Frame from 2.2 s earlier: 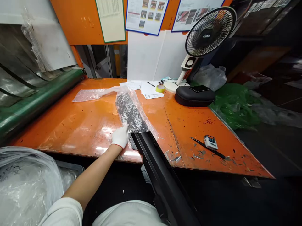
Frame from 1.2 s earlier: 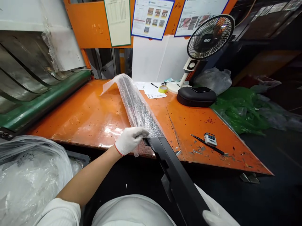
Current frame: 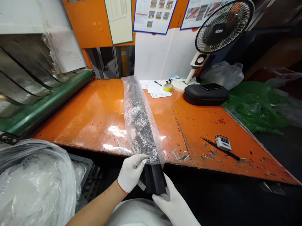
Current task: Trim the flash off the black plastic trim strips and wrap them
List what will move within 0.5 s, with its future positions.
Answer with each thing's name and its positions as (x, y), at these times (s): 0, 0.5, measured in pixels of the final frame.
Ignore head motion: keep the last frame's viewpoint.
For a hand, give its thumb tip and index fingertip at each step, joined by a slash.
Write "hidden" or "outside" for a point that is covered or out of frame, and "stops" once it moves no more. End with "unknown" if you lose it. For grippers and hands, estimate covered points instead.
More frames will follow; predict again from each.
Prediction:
black plastic trim strip: (143, 132) (151, 136)
clear bubble wrap sleeve: (141, 122) (150, 134)
left hand: (144, 160)/(149, 158) (173, 215)/(170, 221)
right hand: (155, 192)/(155, 168) (194, 196)/(177, 177)

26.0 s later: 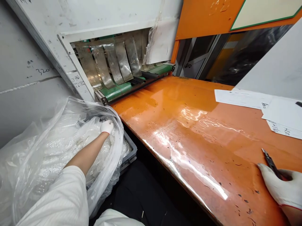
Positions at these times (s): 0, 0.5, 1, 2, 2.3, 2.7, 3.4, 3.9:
black trimming knife: hidden hidden (276, 162) (282, 171) (264, 219) outside hidden hidden
black plastic trim strip: (136, 81) (136, 81) (136, 81) (153, 105) (154, 111) (161, 121) (169, 123) (171, 126)

